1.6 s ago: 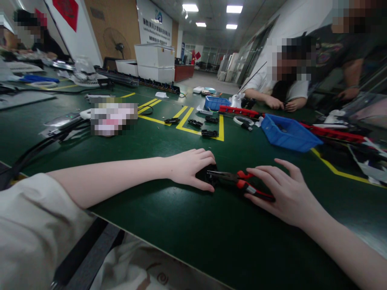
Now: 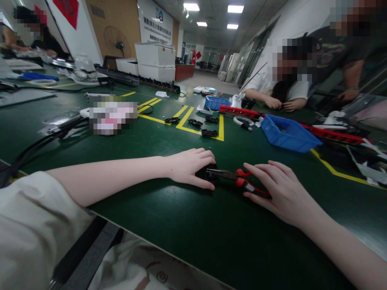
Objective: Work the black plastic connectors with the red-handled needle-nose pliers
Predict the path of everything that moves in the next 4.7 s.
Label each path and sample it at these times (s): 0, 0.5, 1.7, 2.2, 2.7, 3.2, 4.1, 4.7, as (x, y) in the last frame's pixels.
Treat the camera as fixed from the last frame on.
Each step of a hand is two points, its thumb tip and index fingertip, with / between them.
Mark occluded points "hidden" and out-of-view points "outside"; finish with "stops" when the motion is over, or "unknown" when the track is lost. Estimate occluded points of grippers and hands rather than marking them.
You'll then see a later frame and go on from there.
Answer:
red-handled needle-nose pliers: (240, 178) (240, 178) (244, 176) (243, 176) (256, 182) (251, 191) stops
black plastic connector: (207, 173) (209, 173) (208, 171) (207, 171) (208, 179) (207, 186) (210, 185) (215, 186)
left hand: (214, 190)/(215, 168) (215, 189)/(215, 169) (213, 186)/(218, 161) (212, 187)/(212, 168) (207, 199)/(214, 177) (205, 203)/(218, 186) (208, 201)/(221, 184) (206, 185)/(211, 191)
right hand: (246, 189)/(242, 164) (246, 188)/(242, 166) (248, 187)/(247, 168) (249, 185)/(247, 166) (266, 190)/(262, 167) (268, 197)/(257, 173) (264, 194)/(253, 175) (265, 195)/(254, 176)

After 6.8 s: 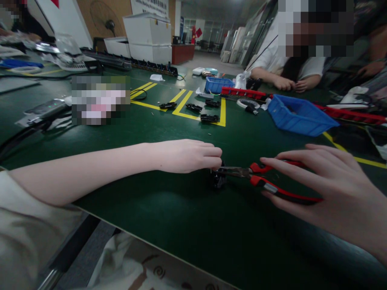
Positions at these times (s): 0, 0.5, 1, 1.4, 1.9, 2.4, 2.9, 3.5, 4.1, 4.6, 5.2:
red-handled needle-nose pliers: (256, 175) (255, 175) (255, 175) (254, 175) (254, 175) (268, 170) (262, 174) (261, 175) (264, 175) (258, 174) (255, 174)
left hand: (207, 164)/(213, 171) (206, 161)/(212, 168) (209, 166)/(214, 173) (211, 171)/(218, 175) (213, 171)/(217, 175) (215, 165)/(223, 155) (212, 167)/(235, 145) (212, 170)/(236, 149) (206, 180)/(229, 161) (212, 189)/(218, 168) (212, 188)/(215, 167)
right hand: (270, 184)/(260, 161) (268, 184)/(260, 162) (268, 184)/(259, 162) (267, 185)/(259, 163) (268, 184)/(256, 162) (277, 183)/(273, 157) (271, 189)/(262, 163) (270, 189)/(263, 164) (269, 188)/(263, 166) (264, 186)/(258, 166) (261, 185)/(258, 167)

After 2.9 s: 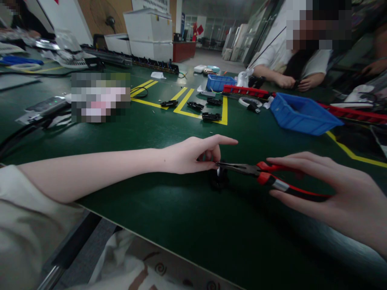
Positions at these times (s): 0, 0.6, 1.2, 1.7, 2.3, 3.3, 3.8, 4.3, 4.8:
red-handled needle-nose pliers: (264, 173) (263, 174) (266, 174) (260, 172) (257, 173) stops
black plastic connector: (219, 176) (219, 176) (218, 173) (214, 171) (215, 169) stops
left hand: (214, 166)/(237, 144) (213, 169)/(238, 147) (207, 179)/(231, 160) (214, 188)/(220, 167) (213, 187)/(216, 166) (213, 186)/(220, 161) (214, 185)/(221, 158) (213, 185)/(215, 166) (214, 186)/(214, 166)
right hand: (273, 188)/(265, 162) (272, 188)/(265, 163) (271, 187)/(266, 165) (265, 185)/(260, 165) (263, 184)/(260, 166) (266, 184)/(261, 165) (264, 183)/(258, 166) stops

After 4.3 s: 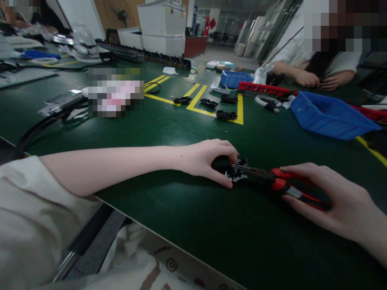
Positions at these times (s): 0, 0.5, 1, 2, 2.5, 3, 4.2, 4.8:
red-handled needle-nose pliers: (278, 180) (279, 178) (281, 178) (277, 177) (273, 176) (275, 175) (273, 179) (288, 170)
left hand: (231, 188)/(233, 168) (232, 189)/(231, 168) (232, 188)/(231, 170) (228, 185)/(227, 167) (228, 185)/(229, 166) (229, 184)/(230, 167) (228, 179)/(242, 166) (230, 183)/(240, 164)
right hand: (287, 192)/(281, 172) (287, 191)/(281, 172) (288, 191)/(281, 171) (285, 191)/(281, 170) (279, 189)/(272, 169) (282, 187)/(280, 164) (278, 187)/(271, 159) (287, 177)/(288, 150)

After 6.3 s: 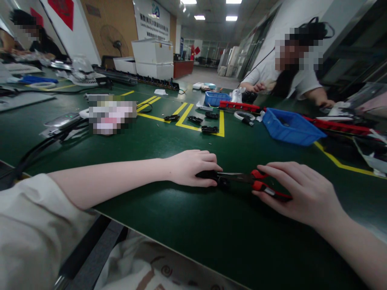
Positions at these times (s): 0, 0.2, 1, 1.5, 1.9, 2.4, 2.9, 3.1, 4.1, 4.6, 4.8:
red-handled needle-nose pliers: (257, 180) (259, 179) (254, 182) (252, 183) (250, 186) (252, 185) (250, 185) (250, 185) (246, 186) stops
left hand: (214, 184)/(221, 173) (214, 185)/(221, 173) (212, 183)/(221, 171) (213, 181)/(220, 167) (215, 183)/(215, 170) (220, 185)/(207, 170) stops
right hand: (257, 185)/(253, 167) (258, 184)/(255, 167) (255, 188)/(252, 175) (250, 192)/(249, 177) (243, 193)/(250, 185) (245, 193)/(250, 186) (243, 193)/(247, 186) (243, 193)/(247, 187) (240, 194)/(244, 185) (241, 194)/(244, 185) (241, 193)/(243, 181)

